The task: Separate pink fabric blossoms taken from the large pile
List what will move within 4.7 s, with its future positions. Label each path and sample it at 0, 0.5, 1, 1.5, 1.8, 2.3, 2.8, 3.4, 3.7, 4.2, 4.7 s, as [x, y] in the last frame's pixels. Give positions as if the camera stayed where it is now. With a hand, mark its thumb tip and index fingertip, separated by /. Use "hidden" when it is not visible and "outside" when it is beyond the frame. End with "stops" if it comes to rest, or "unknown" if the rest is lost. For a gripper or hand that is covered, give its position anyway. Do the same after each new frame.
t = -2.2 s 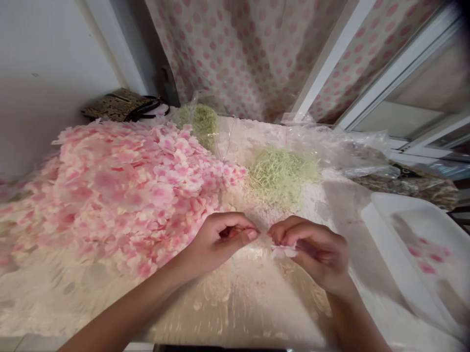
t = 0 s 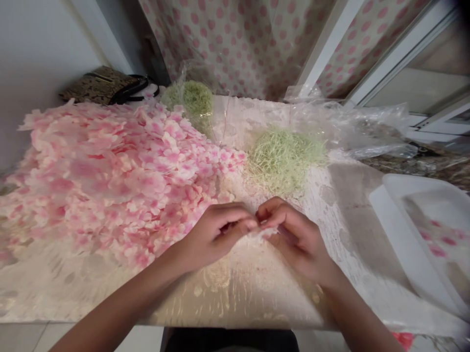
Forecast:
pink fabric blossom sprig: [264, 232] [263, 223] [195, 238] [162, 290] [139, 326] hidden hidden hidden hidden hidden hidden
layered pink fabric blossom: hidden hidden hidden hidden [190, 256] [199, 252] [216, 265] [253, 217] [258, 213] [247, 219] [255, 222]
pink fabric blossom: hidden hidden hidden hidden [212, 242] [246, 256] [231, 284] [273, 214] [267, 254] [261, 261] [262, 275]
left hand: [253, 225]/[258, 233] [250, 217]/[258, 220] [209, 183]/[213, 187] unknown
right hand: [266, 233]/[267, 236] [261, 223]/[269, 222] [251, 215]/[242, 216] [211, 251]/[210, 248] [216, 248]/[213, 251] [244, 263]/[248, 263] [230, 296]/[245, 297] [272, 224]/[280, 230] [273, 261]/[279, 260] [268, 262]/[275, 262] [253, 230]/[266, 236]

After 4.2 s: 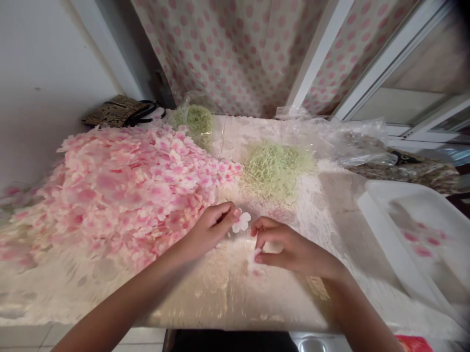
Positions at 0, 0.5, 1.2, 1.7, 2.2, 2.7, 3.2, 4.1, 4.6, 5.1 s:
layered pink fabric blossom: [241, 221] [248, 224] [251, 224] [249, 224] [251, 226] [251, 229] [251, 229] [249, 226] [231, 197] [231, 199]
pink fabric blossom: [255, 260] [256, 274] stops
left hand: [240, 209]/[225, 224] [248, 220]/[235, 235] [250, 230]/[242, 238] [251, 231]/[234, 238] [251, 228]/[234, 238] [250, 229]/[235, 240] [251, 230]/[236, 241] [250, 225]/[234, 238] [227, 200]/[215, 214] [229, 201]/[215, 216]
right hand: [260, 258]/[265, 258] [247, 231]/[259, 236] [251, 228]/[260, 213] [252, 225]/[257, 211] [253, 226]/[256, 211] [253, 227]/[256, 211] [253, 227]/[257, 209] [254, 232]/[255, 208] [255, 232]/[248, 234] [237, 229]/[234, 232]

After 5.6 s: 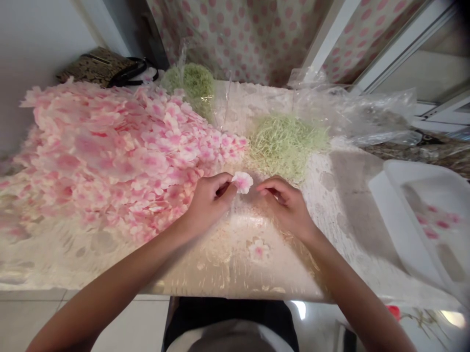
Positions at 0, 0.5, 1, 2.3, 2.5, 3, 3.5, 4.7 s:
layered pink fabric blossom: [242, 182] [247, 190] [250, 195] [267, 213] [263, 211] [265, 214] [266, 217] [275, 191]
left hand: [237, 184]/[227, 198] [241, 192]/[239, 203] [247, 198]/[239, 212] [251, 201]/[251, 210] [256, 204]/[254, 213] [258, 211]/[252, 218] [259, 213]/[253, 222] [250, 207]/[269, 201]
right hand: [264, 191]/[258, 192] [264, 195]/[262, 195] [257, 204]/[256, 203] [266, 217]/[269, 217] [266, 211]/[265, 212] [264, 215]/[263, 216] [265, 219]/[266, 221] [276, 192]/[275, 191]

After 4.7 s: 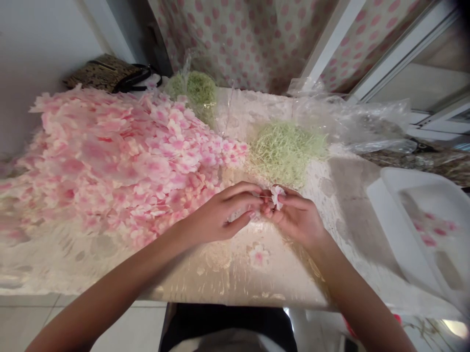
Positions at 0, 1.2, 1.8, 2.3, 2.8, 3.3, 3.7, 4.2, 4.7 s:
pink fabric blossom sprig: hidden [206, 210] [205, 211] [179, 238] [176, 230] [187, 233] hidden hidden hidden
pink fabric blossom: [258, 256] [258, 256] [263, 258] [240, 218] [210, 169] [240, 189] [243, 195] [243, 200] [250, 199]
pink fabric blossom: hidden hidden hidden hidden hidden [262, 185] [258, 195] [262, 197] [264, 198]
left hand: [251, 212]/[270, 207] [227, 171]/[225, 176] [234, 176]/[230, 187] [244, 216]/[227, 223] [220, 169]/[202, 181] [242, 190]/[232, 203] [238, 193]/[230, 204] [232, 197]/[250, 191] [236, 200]/[256, 190]
right hand: [276, 198]/[276, 197] [267, 210]/[265, 210] [266, 255]/[266, 257] [243, 217]/[247, 206] [227, 212]/[225, 215] [263, 193]/[266, 194] [255, 208]/[251, 210] [257, 205]/[257, 208] [260, 204]/[259, 212]

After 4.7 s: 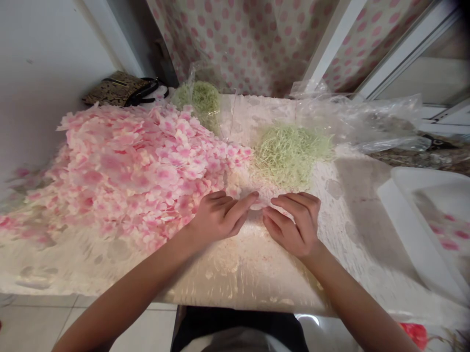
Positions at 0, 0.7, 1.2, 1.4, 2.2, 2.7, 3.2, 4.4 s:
pink fabric blossom: [269, 202] [270, 194] [269, 193] [268, 195] hidden hidden hidden hidden
left hand: [242, 205]/[260, 195] [238, 196]/[248, 192] [238, 198]/[255, 194] [239, 199]/[256, 196] [250, 201]/[260, 196] [250, 197]/[250, 199] [259, 207]/[246, 216] [263, 208]/[244, 219]
right hand: [265, 209]/[265, 216] [278, 200]/[278, 201] [279, 199]/[277, 200] [276, 203]/[275, 203] [261, 217]/[252, 213] [265, 212]/[258, 210] [264, 208]/[272, 187] [261, 206]/[272, 184]

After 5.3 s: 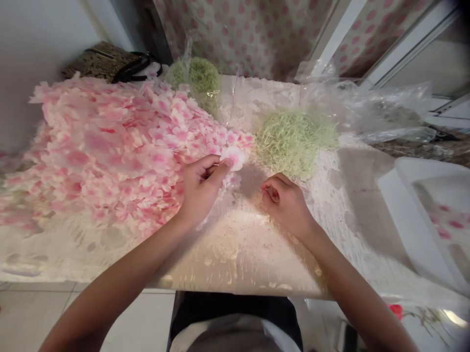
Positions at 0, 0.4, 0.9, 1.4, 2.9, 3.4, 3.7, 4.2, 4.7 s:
pink fabric blossom: [233, 158] [242, 168] [250, 179] [258, 186] [249, 223] [275, 198] [276, 204] [276, 206] [272, 209]
left hand: [230, 163]/[219, 184] [239, 171]/[231, 187] [248, 182]/[243, 195] [253, 192]/[248, 204] [243, 174]/[247, 183] [259, 195]/[252, 208] [260, 196]/[260, 207] [262, 212]/[260, 217] [256, 210]/[257, 218]
right hand: [265, 192]/[260, 193] [262, 190]/[259, 192] [265, 187]/[264, 186] [262, 197]/[264, 198] [256, 225]/[254, 221] [274, 199]/[273, 199] [274, 204]/[272, 205] [276, 208]/[271, 211] [271, 209]/[268, 212]

